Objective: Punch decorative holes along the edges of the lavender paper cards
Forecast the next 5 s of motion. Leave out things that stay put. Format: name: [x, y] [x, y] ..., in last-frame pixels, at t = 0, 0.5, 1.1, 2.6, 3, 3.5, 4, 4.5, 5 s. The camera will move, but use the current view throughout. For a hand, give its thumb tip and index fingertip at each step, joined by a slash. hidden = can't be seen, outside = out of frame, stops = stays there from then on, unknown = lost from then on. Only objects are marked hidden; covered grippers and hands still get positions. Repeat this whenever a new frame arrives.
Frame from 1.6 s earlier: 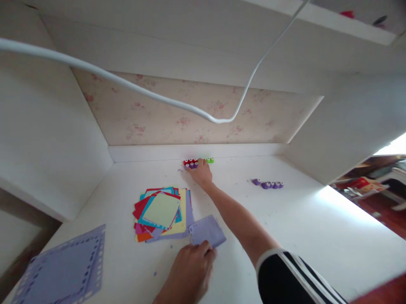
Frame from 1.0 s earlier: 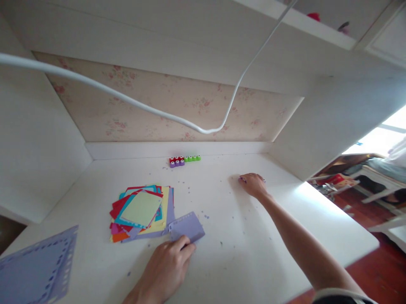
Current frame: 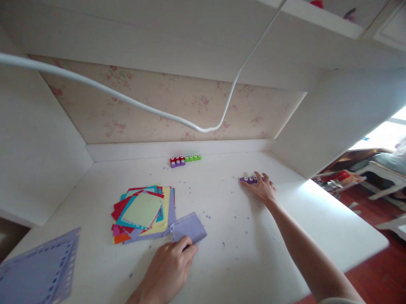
purple craft punch: [244, 180] [236, 177] [214, 173] [188, 162] stops
purple craft punch: [251, 180] [240, 177] [219, 173] [192, 162] stops
purple craft punch: [255, 180] hidden hidden [197, 162] stops
left hand: [188, 254]/[197, 254] [188, 253]/[197, 255] [187, 255]/[196, 256] [185, 262]/[194, 256] [184, 260]/[194, 254] [182, 259]/[193, 253] [183, 258]/[194, 254] stops
right hand: [245, 181]/[255, 172] [235, 179]/[243, 172] [214, 175]/[223, 168] [195, 167]/[199, 163] [193, 168]/[193, 166] [188, 168]/[187, 166] [207, 164]/[213, 156] [202, 162]/[207, 161] [202, 161]/[207, 162]

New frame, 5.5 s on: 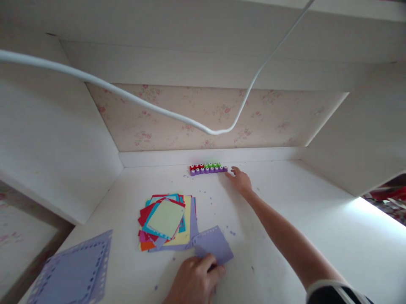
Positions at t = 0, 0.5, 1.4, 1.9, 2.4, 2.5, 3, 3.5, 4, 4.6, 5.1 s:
small lavender paper card: [213, 246] [233, 258] [230, 252] [232, 253] [232, 253] [231, 254] [219, 236] [217, 233] [220, 228] [220, 227] [222, 238]
purple craft punch: [225, 170] [225, 170] [225, 170] [225, 170] [225, 170] [225, 170] [225, 170] [226, 170] [244, 214] [244, 214] [238, 220]
left hand: [208, 279]/[223, 272] [219, 277]/[230, 275] [227, 272]/[234, 271] [229, 277]/[236, 276] [229, 276]/[234, 278] [229, 276]/[234, 278] [233, 250]/[235, 241] [212, 253]/[223, 246] [234, 244]/[235, 236] [228, 228]/[230, 218] [226, 221]/[229, 223]
right hand: [227, 173]/[232, 168] [245, 211]/[241, 212] [239, 214]/[235, 215] [239, 215]/[235, 217] [239, 215]/[235, 216] [239, 215]/[235, 216] [233, 183]/[230, 177] [228, 173]/[225, 169] [247, 215]/[244, 210] [246, 216]/[242, 210] [243, 222]/[237, 215]

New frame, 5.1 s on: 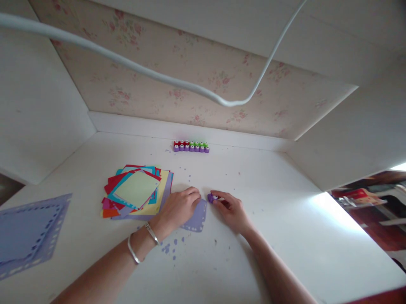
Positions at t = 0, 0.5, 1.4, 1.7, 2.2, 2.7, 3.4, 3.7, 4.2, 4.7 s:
left hand: [199, 198]/[202, 201] [202, 197]/[204, 198] [200, 197]/[202, 200] [200, 198]/[201, 202] [199, 198]/[201, 202] [199, 198]/[200, 202] [200, 198]/[201, 202] [200, 199]/[200, 203] [200, 198]/[203, 200] [207, 211]/[206, 202]

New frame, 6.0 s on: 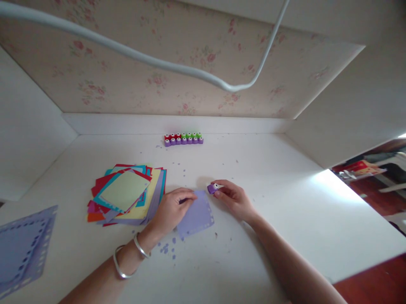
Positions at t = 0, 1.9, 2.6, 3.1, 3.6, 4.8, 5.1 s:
purple craft punch: [213, 187] [209, 190] [206, 191] [202, 195] [200, 193] [196, 198] [195, 197]
left hand: [193, 198]/[198, 198] [198, 205]/[199, 191] [196, 205]/[198, 190] [199, 209]/[201, 202] [202, 226]/[205, 215] stops
right hand: [216, 193]/[213, 185] [215, 194]/[211, 185] [213, 195]/[209, 186] [214, 191]/[209, 184] [209, 188]/[205, 187] [204, 193]/[205, 191] [204, 194]/[204, 191]

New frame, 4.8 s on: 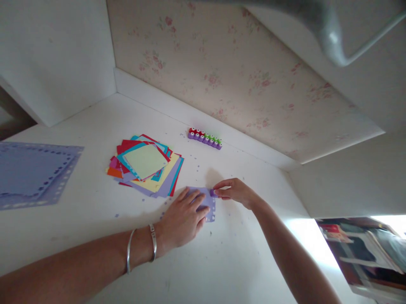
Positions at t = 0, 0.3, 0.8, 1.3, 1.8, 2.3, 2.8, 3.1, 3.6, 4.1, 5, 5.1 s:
small lavender paper card: [200, 203] [200, 203] [202, 203] [203, 202] [204, 202] [204, 202] [202, 203] [204, 203] [203, 200] [204, 192] [210, 185] [211, 183]
purple craft punch: [219, 147] [219, 147] [219, 147] [219, 147] [219, 147] [219, 147] [219, 147] [219, 147] [221, 149] [229, 184] [225, 199] [224, 200]
purple craft punch: [213, 193] [213, 192] [214, 193] [223, 195] [236, 196] [250, 187] stops
left hand: [207, 218]/[211, 209] [207, 218]/[211, 210] [208, 218]/[213, 210] [207, 218]/[213, 209] [208, 219]/[213, 210] [208, 218]/[213, 209] [207, 218]/[212, 210] [200, 216]/[210, 214] [207, 220]/[211, 209] [195, 203]/[201, 205] [200, 199]/[207, 196] [201, 198]/[208, 196]
right hand: [215, 192]/[214, 190] [214, 193]/[214, 191] [214, 194]/[215, 191] [227, 196]/[223, 193] [239, 196]/[234, 191] [254, 188]/[249, 181] [240, 170]/[237, 166] [225, 152]/[224, 141] [222, 152]/[220, 147] [235, 182]/[232, 181] [227, 204]/[226, 195] [226, 205]/[225, 195]

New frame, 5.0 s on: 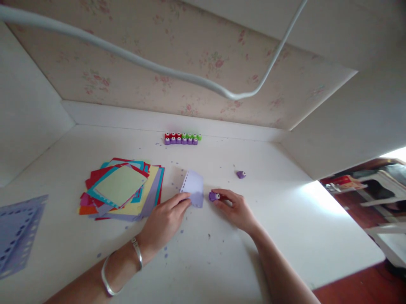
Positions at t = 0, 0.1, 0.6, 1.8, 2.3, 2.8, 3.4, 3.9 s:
purple craft punch: [214, 197] [214, 198] [212, 198] [209, 200] [208, 201] [207, 201] [204, 202] [201, 204]
left hand: [185, 207]/[192, 202] [185, 206]/[192, 202] [187, 206]/[193, 202] [185, 208]/[194, 203] [186, 208]/[195, 204] [196, 212]/[199, 205] [199, 226]/[202, 211] [200, 227]/[201, 211]
right hand: [216, 201]/[213, 193] [215, 203]/[212, 193] [213, 204]/[210, 195] [212, 205]/[208, 195] [211, 205]/[206, 197] [211, 205]/[205, 197] [209, 200]/[205, 200] [207, 201]/[204, 200]

